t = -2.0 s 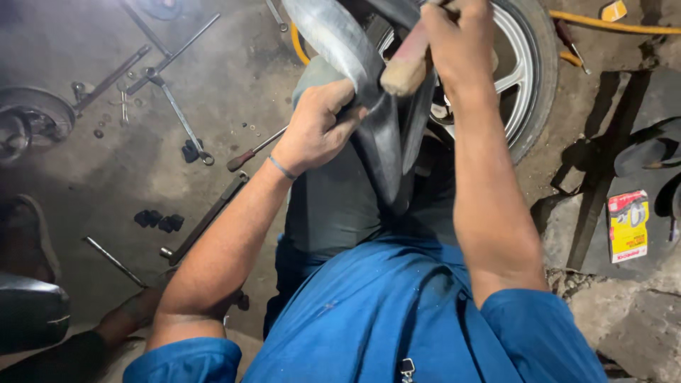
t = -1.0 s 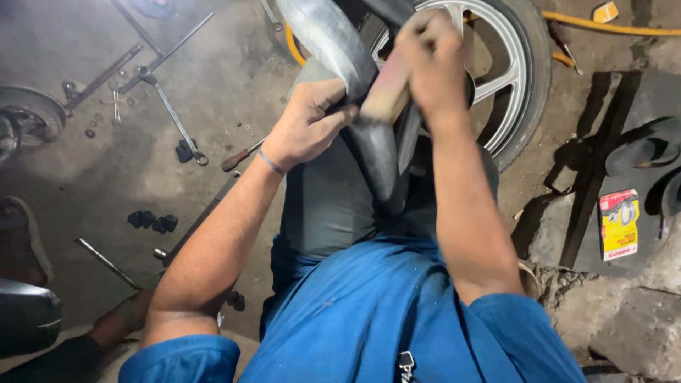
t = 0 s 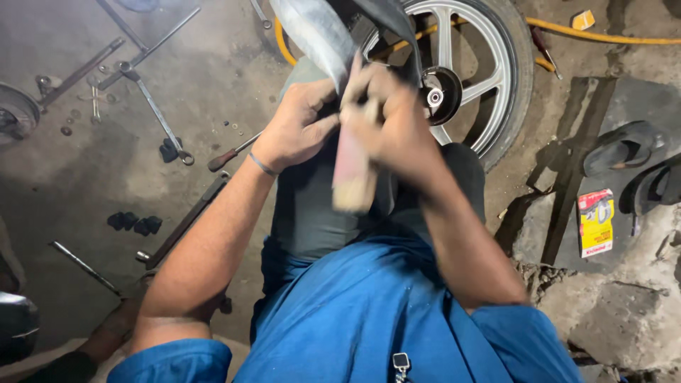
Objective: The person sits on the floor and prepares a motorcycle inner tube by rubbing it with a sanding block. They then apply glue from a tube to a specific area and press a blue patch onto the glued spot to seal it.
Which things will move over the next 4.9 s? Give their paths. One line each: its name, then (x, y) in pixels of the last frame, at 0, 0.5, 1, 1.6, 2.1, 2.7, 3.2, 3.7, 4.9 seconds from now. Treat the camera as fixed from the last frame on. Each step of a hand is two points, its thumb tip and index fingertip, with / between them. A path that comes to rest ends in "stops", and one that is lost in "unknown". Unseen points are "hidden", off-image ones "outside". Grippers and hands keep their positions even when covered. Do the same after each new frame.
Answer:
grey rubber inner tube: (338, 60) (349, 70) (340, 67) (336, 75) (333, 66) (325, 68) (325, 68) (325, 68) (346, 82)
wooden sanding block with pink sandpaper: (355, 154) (403, 62) (381, 114) (382, 57) (366, 104) (362, 94) (362, 96) (361, 95) (382, 117)
left hand: (342, 115)/(344, 103) (349, 113)/(333, 119) (341, 107)/(341, 110) (336, 106)/(340, 107) (332, 101)/(336, 102) outside/(150, 15) unknown
right hand: (377, 83)/(379, 78) (408, 30)/(409, 32) (380, 54)/(385, 53) (381, 15)/(387, 20) (361, 39)/(366, 37) (364, 53)/(369, 53) (364, 56)/(368, 54) (365, 53)/(367, 54) (373, 74)/(377, 70)

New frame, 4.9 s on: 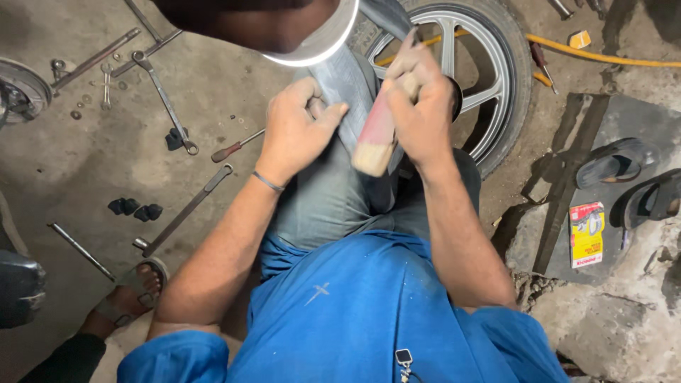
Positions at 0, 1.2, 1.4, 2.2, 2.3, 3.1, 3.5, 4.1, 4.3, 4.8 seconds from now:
grey rubber inner tube: (349, 90) (333, 55) (351, 83) (348, 82) (330, 59) (342, 79) (350, 88) (336, 66) (349, 81) (332, 60)
wooden sanding block with pink sandpaper: (383, 124) (338, 153) (401, 59) (382, 100) (351, 136) (376, 69) (392, 61) (358, 109) (392, 76) (358, 124)
left hand: (341, 109)/(318, 113) (339, 112)/(340, 103) (341, 109)/(333, 109) (339, 111)/(333, 108) (340, 112)/(334, 108) (338, 113)/(333, 103) (340, 112)/(324, 107) (339, 113)/(345, 95) stops
right hand: (376, 84)/(380, 80) (352, 80)/(357, 73) (395, 31)/(398, 35) (391, 25)/(397, 22) (370, 46)/(376, 33) (388, 31)/(391, 35) (370, 57)/(376, 55) (366, 35)/(370, 38) (385, 22)/(387, 31) (369, 52)/(374, 48)

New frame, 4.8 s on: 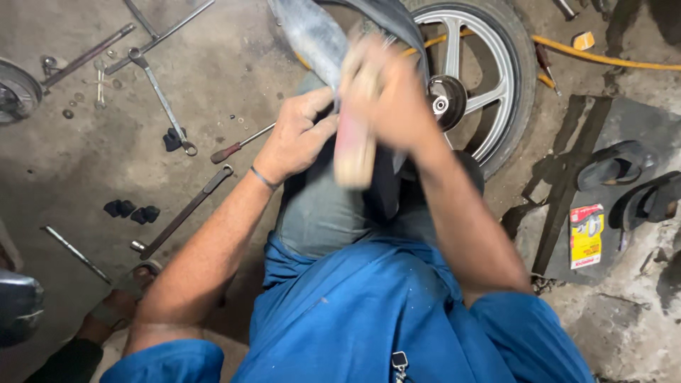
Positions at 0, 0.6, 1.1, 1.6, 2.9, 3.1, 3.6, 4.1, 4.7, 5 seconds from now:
grey rubber inner tube: (330, 64) (347, 84) (326, 67) (344, 85) (327, 65) (346, 85) (342, 73) (348, 85) (348, 82) (343, 84)
wooden sanding block with pink sandpaper: (358, 130) (383, 96) (354, 125) (396, 52) (352, 117) (403, 73) (368, 117) (395, 64) (380, 88) (369, 126)
left hand: (342, 118)/(344, 105) (338, 118)/(336, 107) (338, 116)/(340, 107) (336, 113)/(338, 108) (338, 114)/(339, 106) (335, 112)/(330, 113) (343, 117)/(332, 111) (339, 115)/(327, 113) (339, 116)/(321, 119) (342, 117)/(328, 116)
right hand: (368, 56)/(373, 52) (373, 58)/(380, 56) (364, 48)/(374, 47) (399, 26)/(401, 27) (367, 54)/(371, 49) (402, 30)/(398, 31) (390, 41)/(393, 32) (407, 30)/(405, 30) (390, 54)/(392, 52) (381, 67)/(386, 61)

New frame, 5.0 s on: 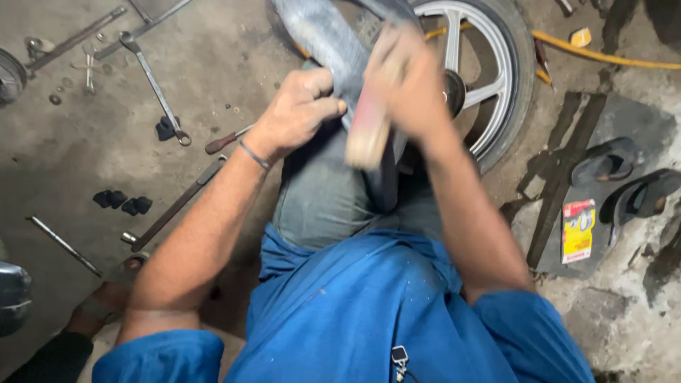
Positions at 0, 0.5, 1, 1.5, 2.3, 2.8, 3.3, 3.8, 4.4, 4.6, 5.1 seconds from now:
grey rubber inner tube: (347, 70) (356, 76) (343, 66) (357, 71) (356, 67) (341, 56) (357, 72) (360, 69) (360, 70) (339, 45) (360, 71)
wooden sanding block with pink sandpaper: (372, 115) (410, 51) (366, 154) (410, 56) (407, 65) (350, 164) (398, 64) (383, 117) (411, 45) (360, 141) (406, 53)
right hand: (388, 54)/(394, 47) (419, 8)/(426, 13) (394, 80)/(394, 74) (418, 15)/(426, 11) (416, 19)/(421, 16) (380, 67)/(382, 55) (410, 26)/(414, 24) (402, 35)/(408, 29) (417, 14)/(421, 21) (384, 49)/(392, 41) (417, 4)/(422, 15)

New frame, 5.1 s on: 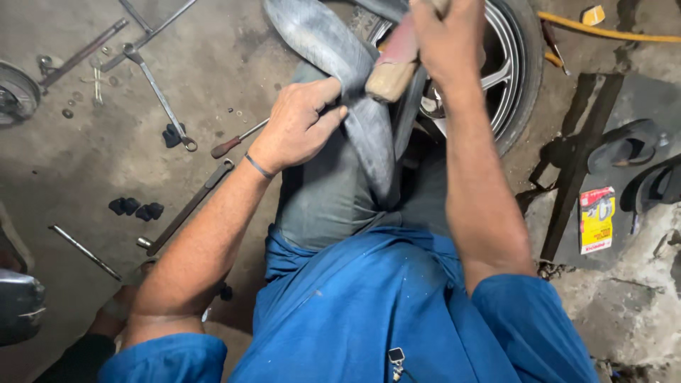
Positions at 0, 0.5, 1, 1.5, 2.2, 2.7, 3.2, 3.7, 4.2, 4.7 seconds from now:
grey rubber inner tube: (354, 77) (326, 53) (355, 76) (353, 75) (348, 78) (298, 36) (328, 72) (275, 93) (330, 70) (336, 82)
wooden sanding block with pink sandpaper: (400, 55) (362, 155) (392, 68) (382, 121) (386, 97) (286, 91) (309, 99) (331, 97) (359, 95) (395, 52)
left hand: (345, 112)/(326, 105) (344, 113)/(334, 102) (341, 109)/(323, 114) (343, 107)/(323, 107) (333, 111)/(325, 108) (330, 108)/(325, 109) (370, 111)/(364, 109) (335, 126)/(325, 128) (322, 117)/(322, 109) (325, 117)/(330, 103)
right hand: (408, 6)/(414, 17) (382, 40)/(391, 27) (392, 29)/(395, 18) (395, 56)/(396, 55) (396, 34)/(402, 24) (280, 74)/(286, 54) (298, 79)/(302, 69) (259, 124)/(259, 108) (365, 55)/(367, 45) (393, 10)/(397, 18)

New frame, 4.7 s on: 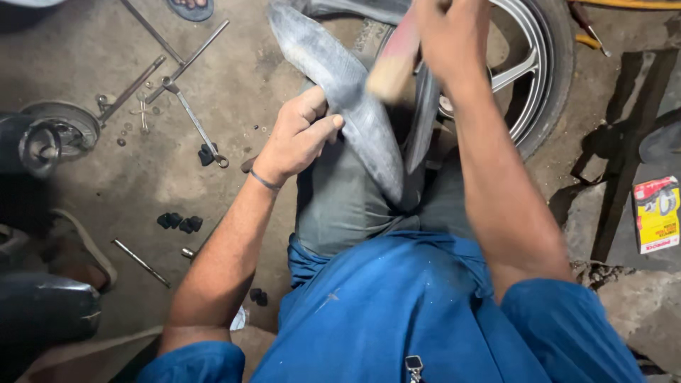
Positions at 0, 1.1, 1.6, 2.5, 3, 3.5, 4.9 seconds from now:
grey rubber inner tube: (347, 89) (370, 76) (318, 71) (341, 91) (342, 101) (342, 101) (304, 154)
wooden sanding block with pink sandpaper: (400, 53) (405, 66) (349, 167) (376, 101) (395, 144) (388, 147) (505, 213)
left hand: (339, 122)/(344, 110) (350, 123)/(332, 121) (337, 125)/(338, 104) (341, 120)/(334, 121) (320, 98)/(320, 119) (312, 91)/(311, 116) unknown
right hand: (393, 15)/(399, 22) (381, 46)/(378, 44) (364, 87)/(365, 74) (392, 57)/(393, 54) (376, 106)/(389, 102) (369, 115)/(386, 108) (542, 276)/(542, 272)

